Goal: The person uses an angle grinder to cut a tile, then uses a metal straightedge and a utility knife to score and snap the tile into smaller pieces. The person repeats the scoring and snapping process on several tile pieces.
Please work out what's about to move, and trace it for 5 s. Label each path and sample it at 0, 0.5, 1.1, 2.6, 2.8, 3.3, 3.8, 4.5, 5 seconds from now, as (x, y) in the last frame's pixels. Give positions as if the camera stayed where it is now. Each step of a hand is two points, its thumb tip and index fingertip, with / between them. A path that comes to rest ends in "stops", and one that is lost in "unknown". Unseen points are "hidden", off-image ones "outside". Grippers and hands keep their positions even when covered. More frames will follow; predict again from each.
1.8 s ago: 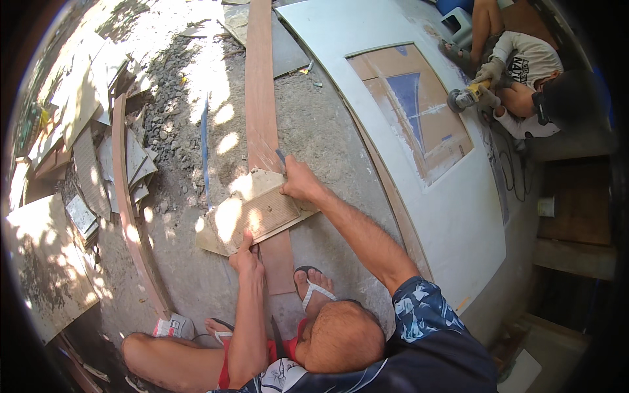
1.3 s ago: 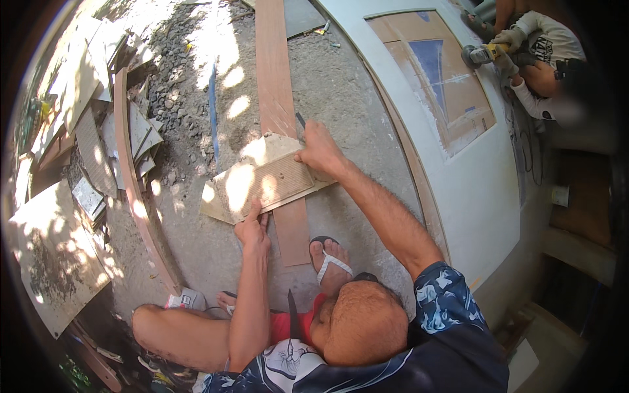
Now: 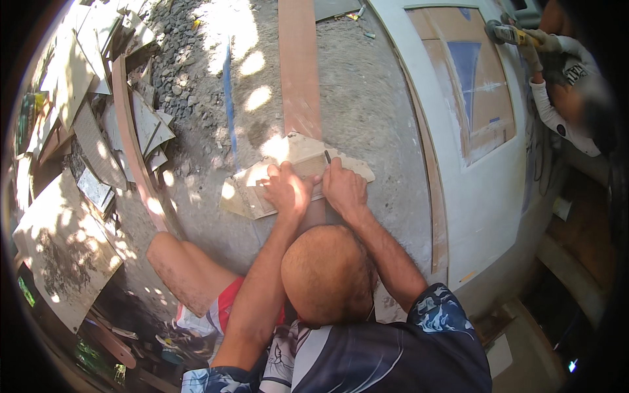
small rectangular tile: (306, 172) (307, 172) (308, 170) (302, 174) (305, 173) (307, 170) (289, 174) (299, 150) (316, 146)
irregular beige tile piece: (293, 159) (293, 159) (293, 159) (293, 159) (293, 159) (293, 159) (300, 164) (289, 150) (311, 148)
thin black scoring tool: (327, 157) (328, 157) (329, 156) (325, 157) (333, 173) (349, 192) (346, 175) (325, 81) (349, 103)
left hand: (315, 179)/(292, 174) (318, 181)/(293, 173) (315, 180)/(294, 177) (314, 184)/(293, 181) (316, 181)/(294, 178) (318, 176)/(289, 177) (286, 167)/(272, 143) (282, 148)/(282, 147) (298, 145)/(290, 147)
right hand: (327, 170)/(335, 173) (327, 176)/(337, 175) (327, 171)/(337, 172) (328, 175)/(334, 175) (335, 190)/(340, 188) (336, 196)/(344, 202) (321, 179)/(336, 182) (308, 114)/(327, 97) (323, 112)/(336, 102)

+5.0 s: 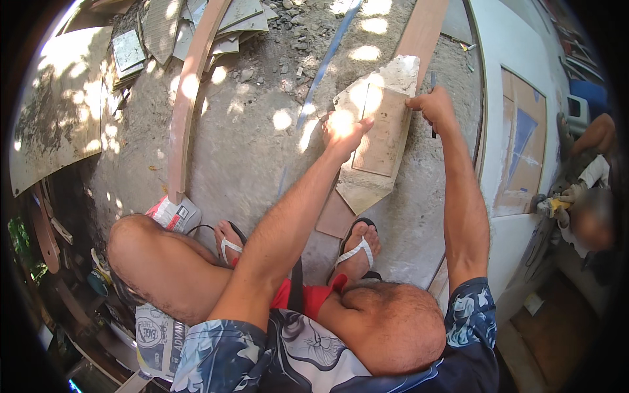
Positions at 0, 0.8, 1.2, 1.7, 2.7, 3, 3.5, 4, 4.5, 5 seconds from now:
small rectangular tile: (381, 132) (380, 133) (391, 126) (391, 128) (392, 116) (393, 115) (390, 125) (388, 116) (389, 135) (388, 112)
irregular beige tile piece: (372, 133) (364, 132) (370, 124) (364, 112) stops
thin black scoring tool: (433, 108) (422, 132) (416, 127) (423, 115) (409, 98) (405, 109) (418, 134) (409, 98) (388, 218) (408, 101)
left hand: (365, 122)/(351, 123) (367, 127)/(347, 131) (369, 163)/(380, 103) (368, 165)/(378, 104) (372, 143)/(382, 109) (371, 149)/(379, 109) (367, 160)/(378, 108) (367, 165)/(379, 107) stops
right hand: (408, 103)/(422, 102) (390, 140)/(410, 149) (383, 141)/(403, 147) (412, 130)/(412, 131) (396, 118)/(402, 127) (392, 135)/(399, 141) (403, 153)/(407, 163) (390, 114)/(400, 125) (379, 227)/(384, 229) (390, 115)/(399, 125)

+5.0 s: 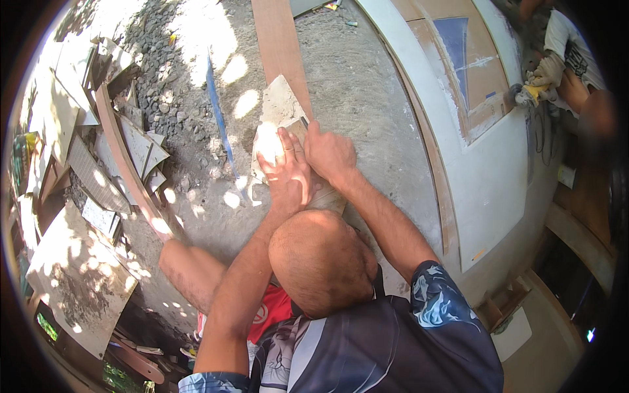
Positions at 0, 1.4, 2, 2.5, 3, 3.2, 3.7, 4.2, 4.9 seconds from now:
small rectangular tile: (298, 142) (312, 166) (312, 164) (308, 167) (305, 168) (305, 168) (305, 168) (309, 162) (285, 195)
irregular beige tile piece: (285, 123) (285, 123) (285, 123) (285, 123) (285, 123) (285, 123) (285, 123) (299, 142) (285, 185)
thin black scoring tool: (305, 123) (337, 183) (353, 182) (361, 191) (384, 246) stops
yellow pencil: hidden (480, 255) (480, 255) (480, 255) (480, 255) (480, 255) (447, 239) (368, 204) (340, 150)
left hand: (317, 186)/(290, 135) (315, 184)/(286, 134) (314, 186)/(283, 132) (303, 178)/(270, 123) (206, 137)/(178, 112) (188, 154)/(161, 136) (259, 136)/(218, 114) (285, 128)/(258, 102) (259, 192)/(250, 189)
right hand: (304, 137)/(320, 136) (341, 202)/(346, 201) (341, 187)/(353, 187) (354, 192)/(361, 189) (400, 233)/(403, 234) (465, 242)/(466, 244) (480, 244)/(476, 247) (359, 194)/(359, 196) (337, 153)/(345, 142)

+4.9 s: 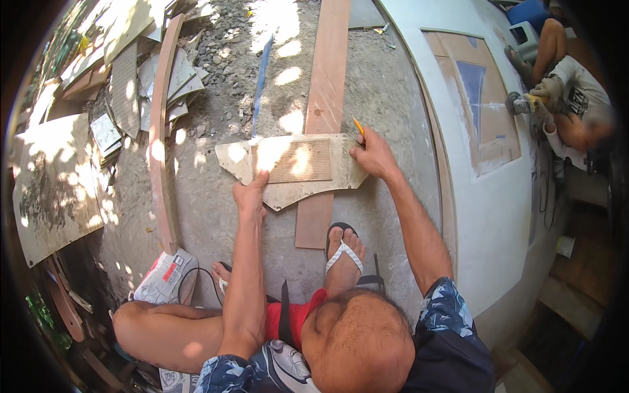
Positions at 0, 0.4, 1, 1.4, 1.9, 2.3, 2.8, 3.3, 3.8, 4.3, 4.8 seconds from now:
small rectangular tile: (293, 161) (291, 162) (295, 162) (294, 161) (294, 161) (294, 162) (294, 162) (292, 162) (293, 163) (283, 161) (356, 141)
yellow pencil: (359, 128) (374, 127) (337, 141) (339, 140) (342, 140) (334, 137) (357, 186) (337, 138) (349, 199) (290, 155) (393, 142)
left hand: (265, 168)/(255, 166) (264, 173)/(257, 175) (265, 171)/(252, 171) (264, 171)/(250, 173) (262, 171)/(250, 171) (264, 171)/(250, 173) (263, 170)/(250, 173) (262, 171)/(251, 171) (264, 172)/(251, 173) (242, 167)/(248, 170) (231, 174)/(240, 164)
right hand: (352, 149)/(361, 141) (366, 141)/(376, 144) (339, 148)/(345, 148) (340, 170)/(342, 170) (339, 146)/(342, 147) (339, 146)/(341, 148) (356, 192)/(359, 191) (336, 145)/(338, 145) (350, 194)/(356, 195) (308, 178)/(304, 150) (364, 172)/(384, 149)

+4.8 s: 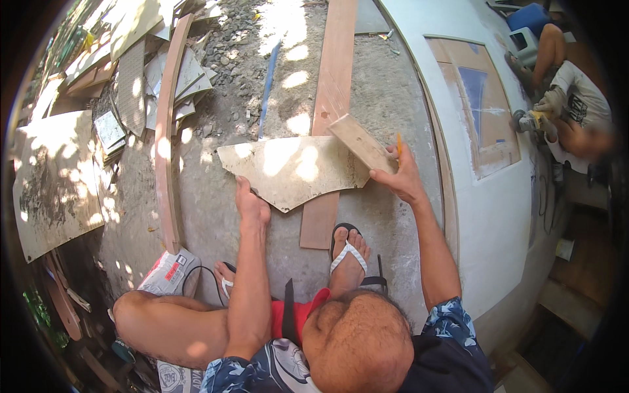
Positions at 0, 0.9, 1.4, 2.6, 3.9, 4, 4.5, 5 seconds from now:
small rectangular tile: (363, 144) (389, 189) (389, 182) (304, 120) (226, 171) stops
irregular beige tile piece: (293, 170) (264, 145) (220, 105) (153, 214) (109, 215) stops
yellow pencil: (399, 145) (406, 201) hidden (335, 110) (209, 60) (200, 64) (214, 44) (189, 69)
narrow reddish wooden strip: (163, 135) (163, 135) (163, 135) (163, 135) (97, 123) (78, 143) (102, 143) (111, 154)
left hand: (237, 174)/(246, 165) (190, 168)/(199, 152) (162, 139)/(178, 131) (139, 248)/(147, 247) (126, 238)/(105, 220) (114, 231)/(93, 221) (121, 168)/(107, 169) (144, 128)/(131, 124)
right hand: (370, 175)/(389, 153) (381, 214)/(407, 200) (377, 202)/(405, 192) (319, 152)/(351, 133) (198, 88)/(215, 74) (189, 93)/(208, 70) (201, 73)/(222, 58) (179, 101)/(198, 74)

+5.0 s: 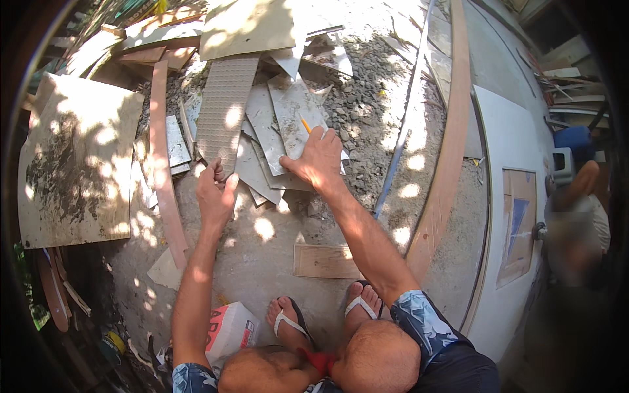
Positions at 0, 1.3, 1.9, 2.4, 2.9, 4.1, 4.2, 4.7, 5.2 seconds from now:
small rectangular tile: (324, 261) (320, 262) (349, 227) (282, 202) (257, 199) (378, 188) (370, 198) (351, 216) (398, 178)
yellow pencil: (307, 127) (365, 219) stops
long dirty grey tile offcut: (298, 114) (285, 163) (282, 162) (277, 168) (284, 154) (287, 167) (289, 169) (280, 176) (280, 176)
left hand: (232, 174)/(212, 159) (270, 207)/(264, 195) (274, 208)/(259, 193) (257, 210)/(262, 197) (274, 211)/(264, 199) (279, 220)/(278, 213) (289, 221)/(292, 220) (344, 233)/(337, 220) (328, 235)/(311, 205)
right hand: (283, 159)/(314, 137) (330, 280)/(328, 241) (362, 231)/(347, 218) (315, 215)/(307, 196) (288, 208)/(274, 189) (385, 186)/(378, 176) (376, 193)/(370, 183) (362, 223)/(362, 215) (409, 169)/(407, 159)

